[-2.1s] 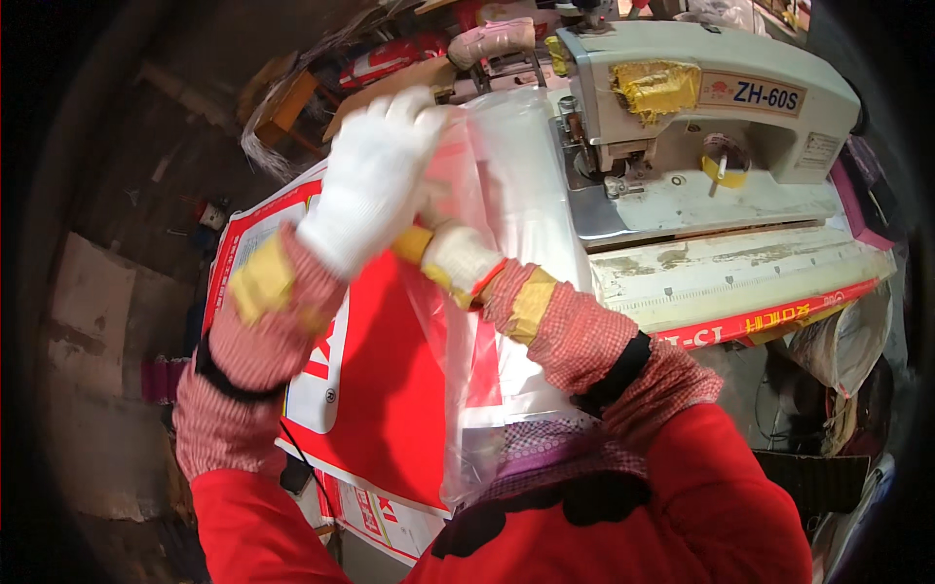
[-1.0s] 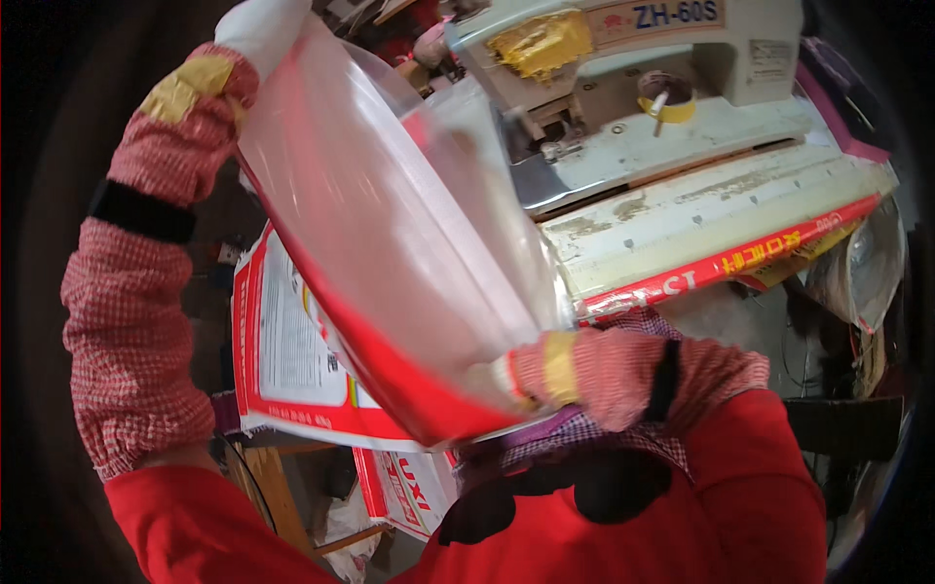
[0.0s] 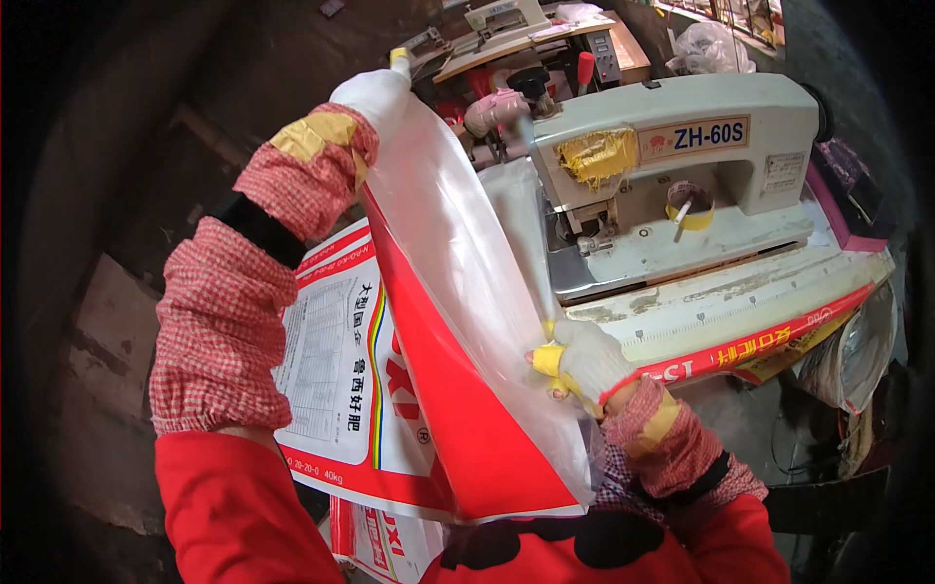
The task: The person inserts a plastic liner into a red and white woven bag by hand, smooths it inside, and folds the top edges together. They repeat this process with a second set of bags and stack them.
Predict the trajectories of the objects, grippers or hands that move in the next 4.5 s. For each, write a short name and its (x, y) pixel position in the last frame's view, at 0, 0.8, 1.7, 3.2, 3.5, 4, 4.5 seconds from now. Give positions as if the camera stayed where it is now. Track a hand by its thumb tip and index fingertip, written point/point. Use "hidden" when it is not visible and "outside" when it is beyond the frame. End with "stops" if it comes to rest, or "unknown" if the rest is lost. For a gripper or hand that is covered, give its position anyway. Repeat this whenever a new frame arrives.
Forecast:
red and white woven bag: (409, 380) (483, 402) (483, 393) (491, 402) (490, 399) (484, 366) (436, 301)
clear plastic liner: (467, 277) (581, 338) (576, 341) (579, 352) (579, 351) (579, 331) (521, 281)
left hand: (396, 92)/(395, 65) (532, 217)/(527, 213) (540, 221)/(534, 209) (541, 215)/(553, 211) (533, 231)/(543, 229) (519, 206)/(535, 202) (496, 172)/(499, 165)
right hand: (534, 350)/(536, 340) (619, 439)/(613, 436) (613, 435)/(609, 427) (631, 437)/(636, 414) (628, 435)/(641, 442) (611, 418)/(617, 416) (571, 277)/(568, 265)

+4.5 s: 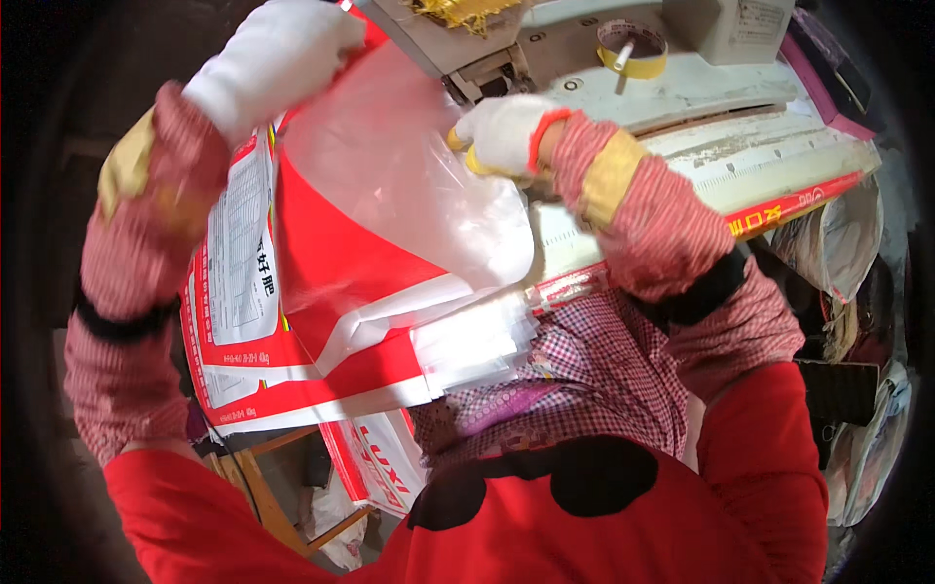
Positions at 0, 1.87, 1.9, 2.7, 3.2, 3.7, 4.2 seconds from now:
red and white woven bag: (314, 241) (355, 185) (341, 183) (308, 157) (307, 203) (302, 150) (341, 161)
clear plastic liner: (409, 182) (488, 209) (472, 187) (437, 193) (460, 164) (435, 112) (455, 124)
left hand: (334, 58)/(338, 47) (517, 438)/(513, 427) (507, 415)/(501, 400) (388, 376)/(390, 360) (433, 450)/(432, 432) (498, 375)/(504, 362) (530, 386)/(530, 365)
right hand: (478, 159)/(473, 144) (483, 181)/(495, 173) (481, 183)/(491, 176) (464, 215)/(463, 211) (454, 203)/(456, 199) (392, 97)/(393, 90) (414, 120)/(419, 115)

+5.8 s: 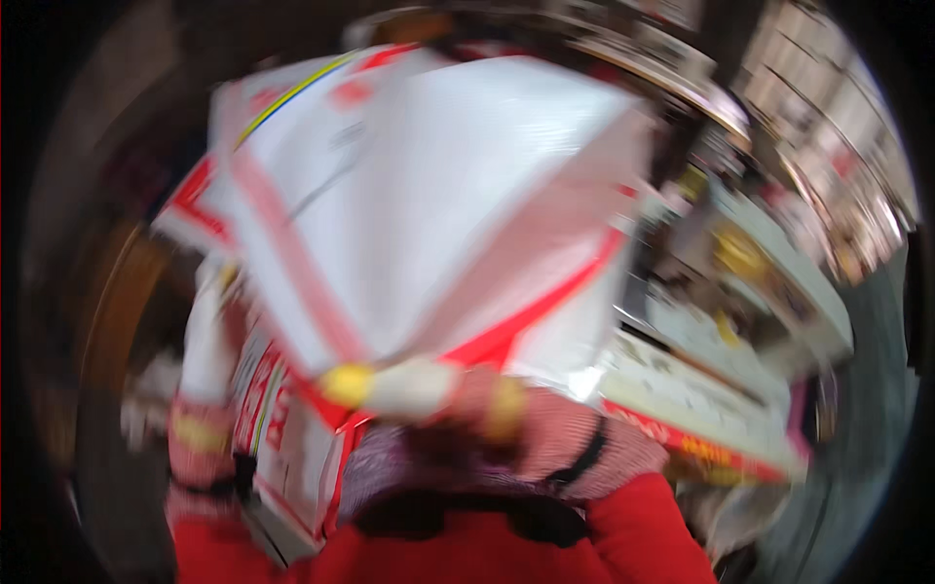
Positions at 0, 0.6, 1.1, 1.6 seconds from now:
red and white woven bag: (402, 212) (431, 214) (362, 203) (230, 414)
clear plastic liner: (533, 241) (431, 314) (377, 272) hidden
left hand: (221, 267)/(241, 250) (403, 239)/(424, 248) (398, 244)/(410, 254) (220, 531)/(227, 530)
right hand: (332, 401)/(339, 393) (495, 321)/(471, 308) (495, 166)/(467, 188) (305, 367)/(313, 365)

